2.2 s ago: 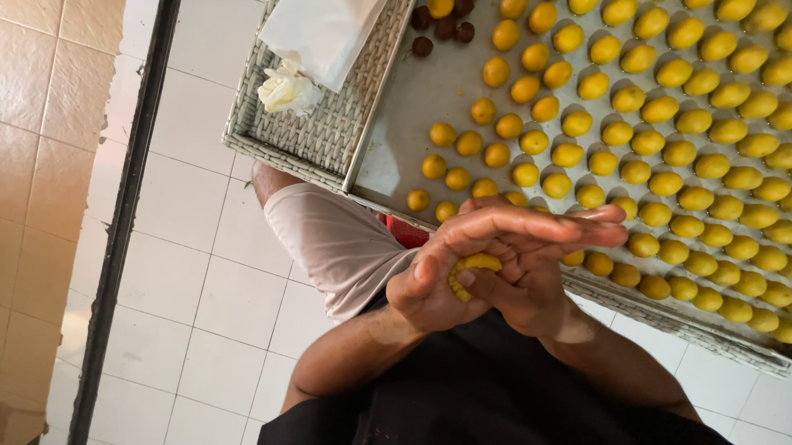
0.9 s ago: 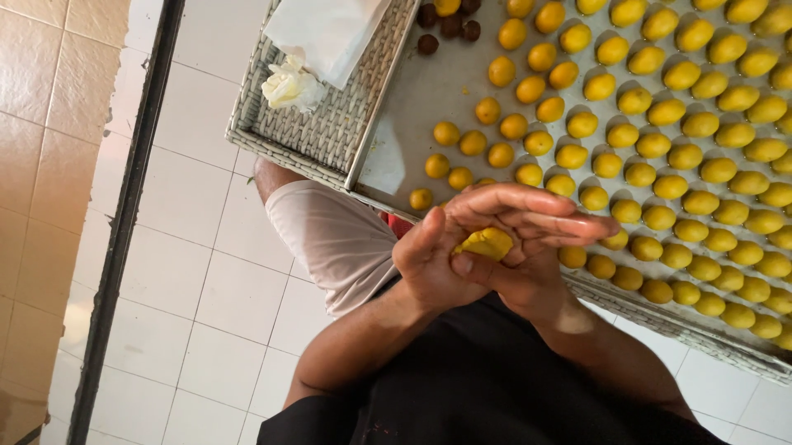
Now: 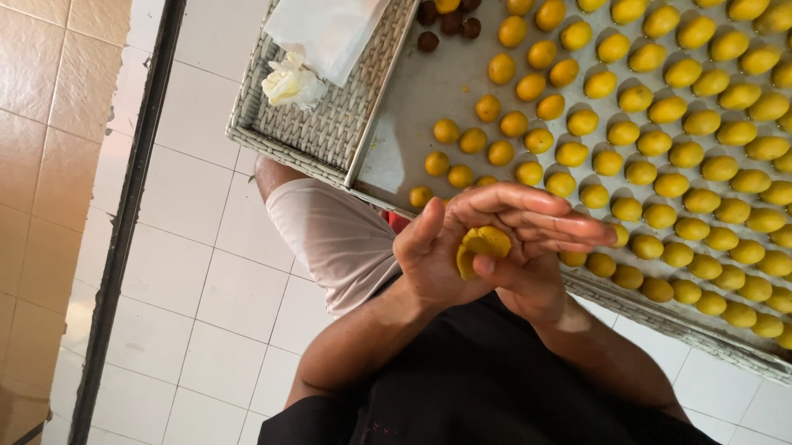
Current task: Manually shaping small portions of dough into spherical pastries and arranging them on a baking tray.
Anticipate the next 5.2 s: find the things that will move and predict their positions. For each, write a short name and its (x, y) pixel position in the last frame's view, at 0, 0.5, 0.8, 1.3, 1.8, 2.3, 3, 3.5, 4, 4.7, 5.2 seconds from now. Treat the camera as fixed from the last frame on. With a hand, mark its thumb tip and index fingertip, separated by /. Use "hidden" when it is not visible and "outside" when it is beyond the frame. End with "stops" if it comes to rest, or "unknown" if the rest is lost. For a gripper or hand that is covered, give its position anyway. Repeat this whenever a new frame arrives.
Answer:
left hand: (437, 202)/(556, 213) (449, 222)/(572, 228) (447, 222)/(572, 230) (435, 203)/(558, 213) (438, 207)/(563, 218) (436, 202)/(568, 208) (462, 182)/(543, 221) (493, 192)/(547, 256) (472, 199)/(548, 242) (489, 208)/(528, 243) (463, 188)/(548, 237)
right hand: (489, 262)/(498, 208) (478, 255)/(482, 212) (476, 251)/(480, 201) (494, 255)/(487, 194) (493, 237)/(494, 198) (498, 235)/(499, 195) (457, 244)/(465, 201) (472, 240)/(477, 191) (467, 261)/(473, 223) (466, 246)/(475, 187) (471, 246)/(479, 186)

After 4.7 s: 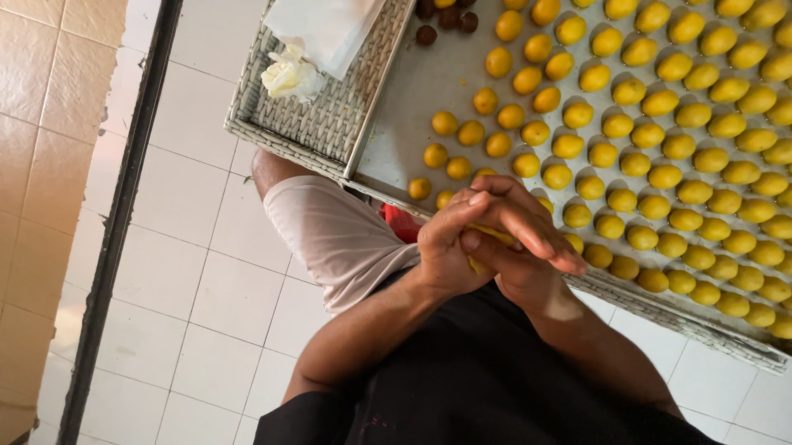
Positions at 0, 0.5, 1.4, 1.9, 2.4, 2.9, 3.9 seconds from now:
yellow dough piece: (484, 241) (474, 240) (469, 244) (385, 210) (369, 205) (406, 220) (378, 236)
brown filling ball: (468, 22) (468, 22) (468, 22) (468, 22) (485, 20) (400, 214) (367, 237)
left hand: (491, 206)/(530, 241) (465, 187)/(549, 236) (445, 194)/(550, 199) (341, 172)/(408, 152) (328, 167)/(385, 142) (371, 176)/(448, 129) (347, 196)/(416, 149)
right hand: (466, 246)/(475, 187) (470, 246)/(478, 187) (468, 225)/(465, 206) (508, 70)/(515, 34) (488, 28)/(492, 3) (414, 224)/(412, 211) (389, 270)/(390, 248)

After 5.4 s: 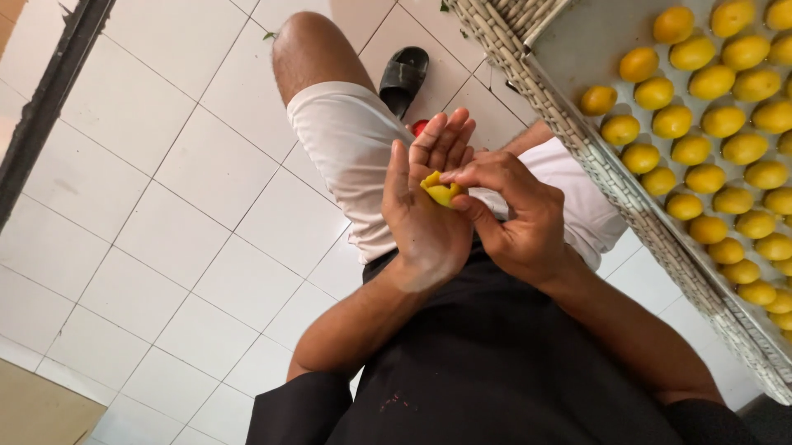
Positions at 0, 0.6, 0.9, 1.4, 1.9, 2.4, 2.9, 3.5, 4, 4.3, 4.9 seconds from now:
yellow dough piece: (441, 189) (447, 185) (460, 186) (526, 164) (522, 164) (528, 166) (531, 171) (538, 171) (536, 176) (538, 171) (537, 183)
brown filling ball: hidden hidden hidden (521, 154) (523, 160) (532, 162) (541, 164) (547, 164) hidden hidden hidden
left hand: (395, 150)/(446, 118) (414, 145)/(458, 122) (426, 147)/(471, 126) (505, 185)/(502, 146) (515, 178)/(501, 157) (520, 177)/(517, 155) (514, 176)/(512, 150) (530, 186)/(528, 165) (537, 187)/(542, 162) (528, 174)/(545, 150) (535, 183)/(544, 166)
right hand: (450, 200)/(456, 180) (457, 197)/(462, 174) (458, 207)/(464, 175) (511, 185)/(562, 146) (529, 182)/(576, 147) (527, 186)/(570, 153) (532, 207)/(589, 170) (555, 186)/(593, 162) (555, 187)/(577, 146) (540, 195)/(579, 159) (549, 199)/(590, 171)

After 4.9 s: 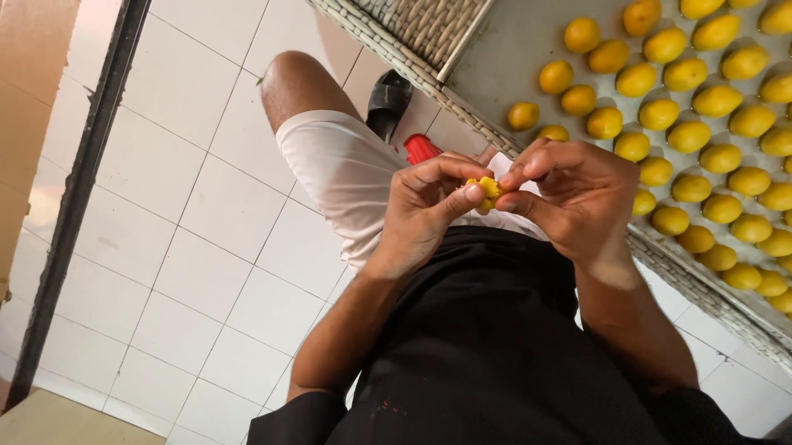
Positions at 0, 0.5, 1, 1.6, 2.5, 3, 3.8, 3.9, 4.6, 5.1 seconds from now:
yellow dough piece: (484, 192) (481, 181) (492, 180) (493, 194) (503, 193) (503, 198) (491, 197) (495, 196) (496, 191) (487, 184)
left hand: (480, 192)/(487, 176) (472, 181)/(484, 160) (476, 183)/(482, 160) (471, 188)/(471, 176) (492, 202)/(494, 173) (490, 202)/(491, 176) (474, 194)/(492, 178) (474, 194)/(492, 177) (476, 191)/(490, 169) (477, 188)/(483, 161)
right hand: (500, 205)/(531, 175) (487, 189)/(502, 181) (499, 199)/(528, 182) (506, 220)/(528, 174) (491, 214)/(525, 176) (488, 218)/(522, 186) (479, 215)/(515, 185) (484, 219)/(522, 183) (506, 205)/(550, 191) (494, 205)/(534, 188)

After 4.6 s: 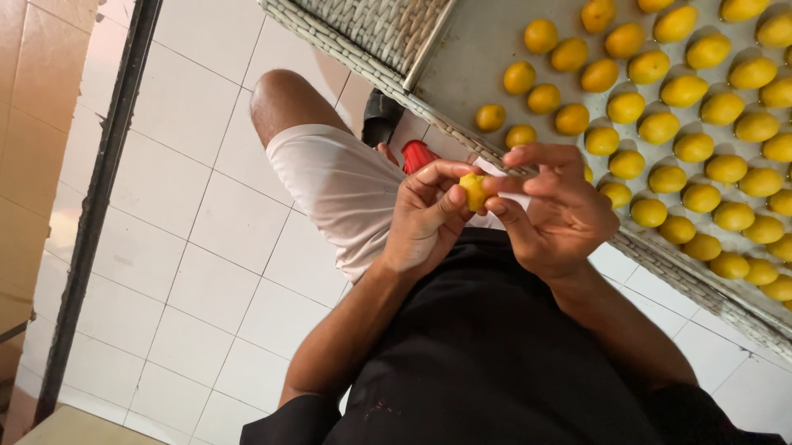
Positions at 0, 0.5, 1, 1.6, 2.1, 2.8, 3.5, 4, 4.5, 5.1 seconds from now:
left hand: (457, 193)/(469, 171) (460, 190)/(465, 163) (454, 192)/(461, 163) (452, 185)/(461, 171) (460, 197)/(465, 175) (462, 194)/(460, 173) (473, 203)/(457, 181) (474, 197)/(468, 182) (460, 194)/(462, 176) (463, 209)/(465, 186)
right hand: (486, 205)/(525, 188) (473, 205)/(511, 187) (464, 207)/(493, 180) (469, 202)/(499, 196) (461, 219)/(494, 191) (467, 215)/(501, 187) (475, 197)/(506, 192) (476, 200)/(503, 194) (460, 207)/(489, 197) (460, 222)/(493, 198)

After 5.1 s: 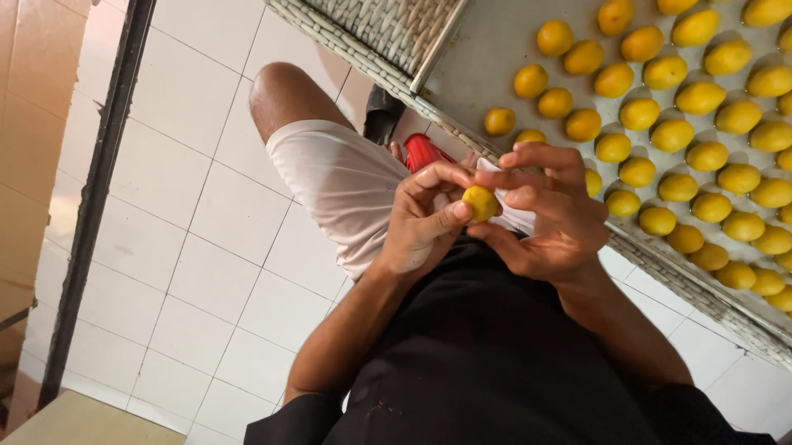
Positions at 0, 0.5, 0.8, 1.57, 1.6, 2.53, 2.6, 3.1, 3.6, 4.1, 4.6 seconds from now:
yellow dough piece: (479, 203) (483, 205) (476, 205) (480, 208) (480, 209) (474, 205) (475, 205) (479, 204) (464, 211) (469, 211) (453, 218)
left hand: (467, 207)/(469, 183) (466, 202)/(475, 182) (459, 202)/(484, 187) (474, 202)/(495, 185) (473, 202)/(496, 184) (466, 208)/(474, 181) (471, 208)/(476, 178) (468, 207)/(470, 175) (450, 207)/(448, 169) (458, 219)/(455, 181) (451, 226)/(445, 180)
right hand: (465, 221)/(500, 197) (462, 224)/(496, 199) (460, 227)/(497, 194) (461, 227)/(490, 202) (461, 228)/(489, 203) (465, 228)/(491, 200) (464, 227)/(494, 200) (462, 232)/(499, 198) (452, 239)/(491, 201) (445, 242)/(484, 204) (436, 239)/(467, 209)

